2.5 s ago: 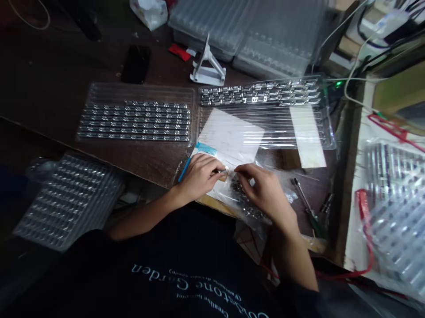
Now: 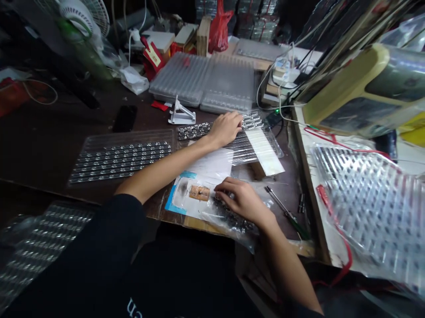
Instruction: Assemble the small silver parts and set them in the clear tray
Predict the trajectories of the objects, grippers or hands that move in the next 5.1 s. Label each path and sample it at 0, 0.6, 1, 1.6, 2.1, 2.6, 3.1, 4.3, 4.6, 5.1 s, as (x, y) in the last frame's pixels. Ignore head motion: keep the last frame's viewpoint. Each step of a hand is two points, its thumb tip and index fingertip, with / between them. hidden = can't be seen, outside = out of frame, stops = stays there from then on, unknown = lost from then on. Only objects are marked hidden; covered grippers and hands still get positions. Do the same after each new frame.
small silver metal part: hidden (199, 189) (199, 191) (192, 188) (206, 189) (207, 190) (206, 192) (167, 139) (166, 139) hidden
left hand: (240, 129)/(241, 128) (196, 189)/(196, 188) (197, 192)/(198, 192) (189, 189)/(191, 187) (204, 190)/(203, 189) (205, 191)/(203, 192) (205, 192)/(202, 193) (163, 139)/(166, 137) (165, 139)/(167, 138) (168, 139)/(170, 138)
right hand: (219, 191)/(214, 193) (216, 188)/(211, 188) (212, 191)/(205, 190) (200, 196)/(196, 194) (215, 199)/(215, 199) (215, 195)/(211, 195) (215, 190)/(210, 188) (202, 195)/(194, 190) (214, 191)/(207, 189) (223, 201)/(219, 203)

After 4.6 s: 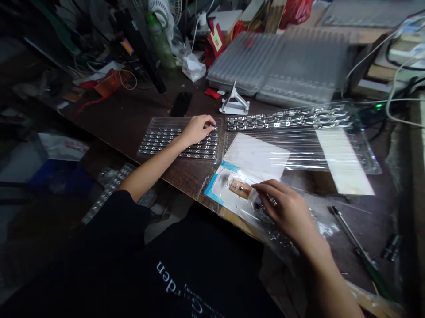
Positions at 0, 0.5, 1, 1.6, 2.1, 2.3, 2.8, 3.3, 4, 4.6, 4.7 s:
small silver metal part: hidden hidden hidden (238, 176) (241, 189) (242, 189) (235, 183) (249, 191) (249, 193) (219, 136) (218, 123)
left hand: (214, 128)/(217, 126) (218, 128)/(220, 127) (331, 126)/(329, 123) (237, 178)/(238, 176) (239, 189)/(238, 187) (240, 190)/(238, 188) (231, 185)/(232, 182) (250, 191)/(248, 190) (247, 191)/(246, 190) (215, 139)/(219, 133) (213, 127)/(218, 123)
right hand: (261, 193)/(251, 188) (267, 206)/(261, 206) (271, 206)/(260, 207) (264, 194)/(255, 192) (256, 194)/(249, 193) (253, 192)/(247, 191) (240, 192)/(236, 190) (259, 208)/(258, 205) (267, 193)/(260, 193) (244, 192)/(239, 190) (246, 194)/(238, 191)

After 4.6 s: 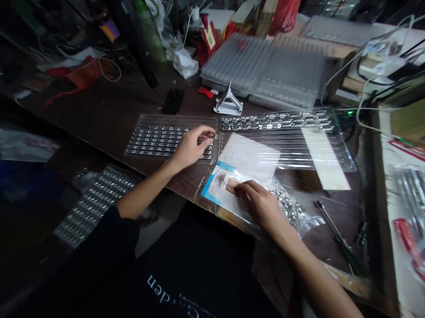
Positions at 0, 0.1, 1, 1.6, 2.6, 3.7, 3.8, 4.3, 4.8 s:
small silver metal part: (215, 136) (214, 123) hidden hidden hidden hidden hidden hidden hidden
small silver metal part: hidden hidden hidden hidden (240, 181) (238, 186) (233, 180) (234, 182) (245, 192)
left hand: (211, 140)/(215, 134) (208, 127)/(213, 123) (209, 129)/(209, 130) (261, 125)/(263, 126) (237, 179)/(239, 178) (235, 185)/(237, 185) (230, 180)/(232, 181) (232, 182)/(234, 180) (245, 191)/(245, 190)
right hand: (240, 192)/(235, 190) (242, 193)/(234, 190) (267, 200)/(261, 199) (267, 210)/(263, 211) (265, 191)/(256, 191) (248, 191)/(241, 189) (245, 191)/(238, 189) (249, 192)/(242, 187) (258, 206)/(256, 206)

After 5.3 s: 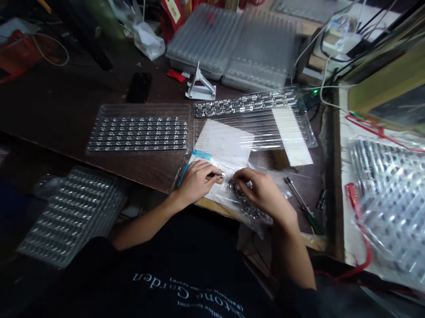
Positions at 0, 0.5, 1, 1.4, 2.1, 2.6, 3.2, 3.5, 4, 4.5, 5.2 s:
small silver metal part: (222, 176) (214, 173) (178, 133) (186, 117) hidden hidden hidden hidden hidden hidden hidden
small silver metal part: hidden hidden hidden hidden hidden (216, 166) (214, 176) (213, 175) (214, 176) (208, 171) (222, 177)
left hand: (219, 177)/(219, 177) (210, 172)/(211, 159) (175, 135)/(180, 132) (184, 117)/(185, 117) (200, 117)/(199, 116) (211, 165)/(214, 164) (212, 176)/(216, 175) (210, 173)/(213, 172) (211, 176)/(215, 174) (206, 170)/(208, 170) (222, 177)/(222, 176)
right hand: (239, 182)/(233, 182) (221, 175)/(215, 175) (220, 179)/(209, 179) (228, 176)/(217, 171) (240, 190)/(233, 189) (234, 180)/(230, 181) (226, 179)/(219, 177) (225, 179)/(217, 178) (224, 178)/(217, 177) (217, 179)/(211, 176) (233, 190)/(230, 190)

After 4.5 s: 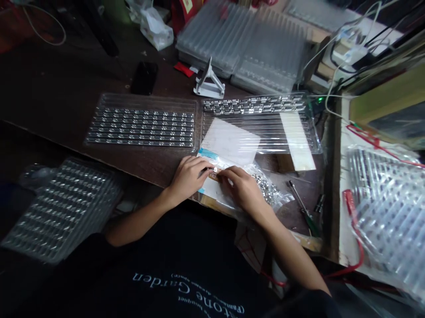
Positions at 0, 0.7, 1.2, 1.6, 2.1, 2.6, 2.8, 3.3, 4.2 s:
small silver metal part: (214, 169) (229, 176) (228, 175) (225, 169) (190, 114) hidden hidden hidden hidden
left hand: (213, 168)/(215, 168) (229, 176)/(229, 175) (227, 175)/(227, 174) (219, 169)/(224, 167) (186, 116)/(190, 113) (183, 107)/(184, 109) (192, 105)/(194, 104) (216, 110)/(216, 109) (220, 173)/(222, 172)
right hand: (223, 177)/(216, 174) (238, 190)/(235, 189) (243, 180)/(234, 177) (234, 173)/(227, 172) (227, 179)/(212, 174) (244, 186)/(238, 184) (243, 185)/(239, 190) (239, 187)/(236, 191) (243, 177)/(233, 174)

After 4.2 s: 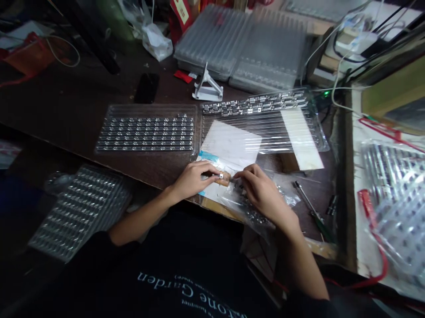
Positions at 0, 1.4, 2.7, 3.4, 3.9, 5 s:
small silver metal part: (221, 176) (230, 177) (189, 144) (187, 112) hidden hidden
left hand: (220, 176)/(221, 175) (229, 179)/(228, 178) (184, 144)/(187, 141) (183, 111)/(185, 110) (187, 112)/(188, 112) (220, 175)/(220, 175)
right hand: (243, 179)/(233, 176) (237, 185)/(235, 187) (223, 180)/(218, 179) (252, 187)/(248, 189) (255, 195)/(250, 198) (248, 172)/(235, 171)

